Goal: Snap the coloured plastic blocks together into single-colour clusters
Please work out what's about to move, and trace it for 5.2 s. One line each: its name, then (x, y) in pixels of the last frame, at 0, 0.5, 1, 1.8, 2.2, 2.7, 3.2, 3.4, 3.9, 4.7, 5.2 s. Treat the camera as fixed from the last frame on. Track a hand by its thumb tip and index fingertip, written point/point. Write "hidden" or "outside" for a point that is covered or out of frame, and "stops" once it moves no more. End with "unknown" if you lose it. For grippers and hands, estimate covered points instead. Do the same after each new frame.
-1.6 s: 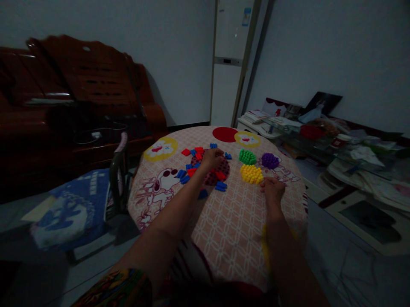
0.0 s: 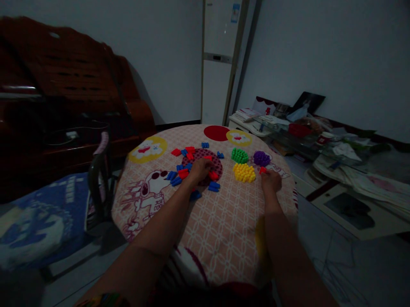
red plastic block: (213, 176) (216, 175) (233, 173) (272, 172) stops
red plastic block: (183, 173) (183, 173) (183, 173) (183, 173) (184, 174) (185, 174) (229, 171) (234, 171) (273, 172) hidden hidden
left hand: (207, 168)/(214, 166) (214, 175)/(219, 172) (233, 173)/(236, 165) (218, 167)/(222, 162) (201, 163)/(205, 159) (183, 176)/(186, 168) (226, 169)/(226, 167) (235, 172)/(232, 171) (229, 170)/(232, 165) (191, 159)/(195, 155) (210, 163)/(211, 160)
right hand: (263, 174)/(263, 172) (260, 172)/(258, 170) (233, 176)/(232, 175) (273, 175)/(274, 174) (276, 176)/(279, 171) (271, 175)/(271, 170) (235, 174)/(235, 175) (236, 174)/(236, 176) (276, 174)/(275, 174) (277, 177)/(276, 174) (268, 174)/(267, 172)

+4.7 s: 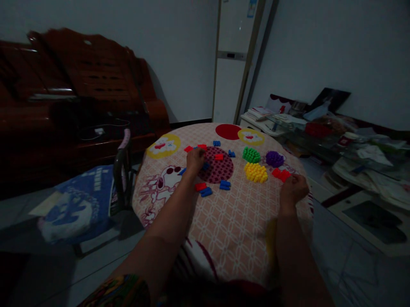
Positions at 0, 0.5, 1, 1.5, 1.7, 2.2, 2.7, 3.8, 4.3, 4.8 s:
red plastic block: (219, 157) (223, 159) (247, 170) (285, 174) (285, 175) hidden hidden hidden hidden hidden
red plastic block: (188, 149) (188, 149) (188, 149) (188, 149) (188, 149) (188, 149) (188, 149) (188, 149) (188, 149) (207, 158)
left hand: (204, 156)/(207, 152) (221, 161)/(222, 158) (251, 170)/(244, 171) (243, 166)/(246, 164) (243, 166)/(246, 164) (257, 166)/(261, 163) (278, 167)/(277, 165) (278, 169)/(279, 169) (232, 147)/(234, 143) (214, 149)/(211, 149)
right hand: (291, 179)/(290, 175) (282, 175)/(280, 172) (248, 174)/(246, 170) (285, 178)/(284, 179) (283, 180)/(283, 181) (285, 183)/(284, 182) (284, 182)/(285, 182) (285, 183)/(285, 181) (292, 183)/(287, 182) (291, 183)/(287, 182)

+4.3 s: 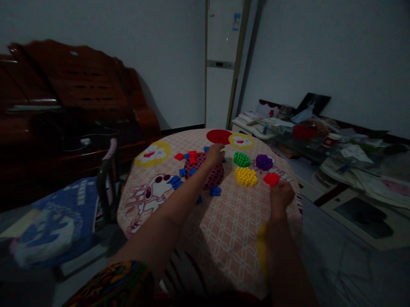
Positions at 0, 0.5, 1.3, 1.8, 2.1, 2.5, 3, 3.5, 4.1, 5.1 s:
red plastic block: (179, 157) (198, 165) (233, 179) (277, 174) (286, 183) (282, 182) (278, 182) hidden hidden hidden
red plastic block: (192, 159) (197, 162) (197, 168) (197, 168) (197, 168) (197, 168) (197, 168) (197, 169) (226, 167) (280, 185)
red plastic block: (192, 153) (198, 155) (208, 169) stops
left hand: (222, 152)/(224, 148) (204, 155)/(201, 155) (237, 174)/(232, 179) (235, 172)/(232, 174) (233, 174)/(231, 175) (231, 174)/(230, 174) (229, 173)/(228, 173) (197, 167)/(198, 164) (226, 167)/(227, 162) (276, 190)/(280, 186)
right hand: (281, 185)/(277, 185) (280, 185)/(277, 184) (240, 179)/(236, 170) (276, 178)/(276, 175) (287, 185)/(286, 184) (290, 183)/(284, 183) (287, 182)/(280, 183) (291, 184)/(285, 184) (293, 185)/(285, 184) (294, 187)/(288, 185)

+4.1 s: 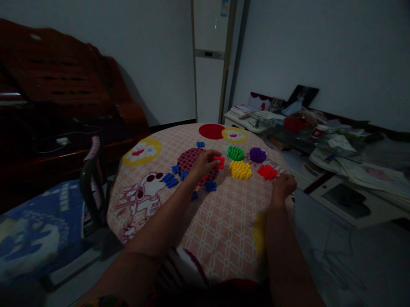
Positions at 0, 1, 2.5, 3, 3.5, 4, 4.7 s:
red plastic block: (220, 162) (273, 176) hidden hidden hidden hidden hidden
red plastic block: (201, 164) (201, 164) (201, 164) (230, 168) (263, 172) (265, 172) (266, 172)
left hand: (220, 162)/(221, 157) (269, 181)/(273, 178) (263, 175)/(266, 169) (205, 164)/(202, 163) (258, 172)/(263, 172) (264, 182)/(263, 168) (262, 180)/(264, 170)

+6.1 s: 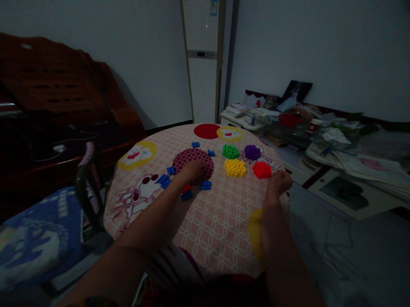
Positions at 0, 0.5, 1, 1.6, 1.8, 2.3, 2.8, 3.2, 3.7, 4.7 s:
red plastic block: hidden (246, 162) (256, 164) (260, 166) (257, 166) hidden hidden hidden hidden hidden
red plastic block: (186, 188) (186, 188) (186, 188) (186, 188) (186, 188) (184, 189) (225, 172) (259, 170) hidden hidden
left hand: (200, 171)/(204, 170) (249, 158)/(248, 157) (254, 162)/(256, 161) (255, 169)/(258, 163) (252, 168)/(257, 163) (192, 183)/(193, 182) (224, 171)/(226, 169) (255, 172)/(256, 172) (250, 173)/(253, 169) (204, 162)/(205, 156)
right hand: (281, 173)/(275, 172) (281, 173)/(275, 173) (281, 172)/(274, 172) (281, 172)/(274, 171) (282, 173)/(275, 172) (281, 173)/(275, 172) (282, 173)/(275, 172) (282, 173)/(275, 171) (282, 172)/(275, 172) (242, 179)/(240, 185)

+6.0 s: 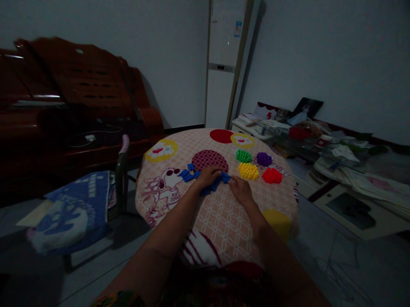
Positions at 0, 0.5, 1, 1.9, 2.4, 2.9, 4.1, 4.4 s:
blue plastic block: (225, 178) (238, 178) (256, 186) (259, 186) stops
blue plastic block: hidden (222, 175) (222, 175) (222, 175) (222, 175) (225, 174) (254, 184) (255, 182)
left hand: (220, 172)/(223, 174) (218, 177)/(222, 173) (218, 176)/(221, 174) (221, 177)/(220, 172) (215, 176)/(216, 173) (222, 175)/(226, 169) (258, 191)/(255, 185) (258, 191)/(256, 183)
right hand: (230, 181)/(228, 179) (240, 183)/(239, 182) (258, 188)/(256, 184) (270, 188)/(268, 182) (270, 188)/(268, 184) (270, 188)/(266, 184) (265, 187)/(262, 179) (265, 187)/(261, 179)

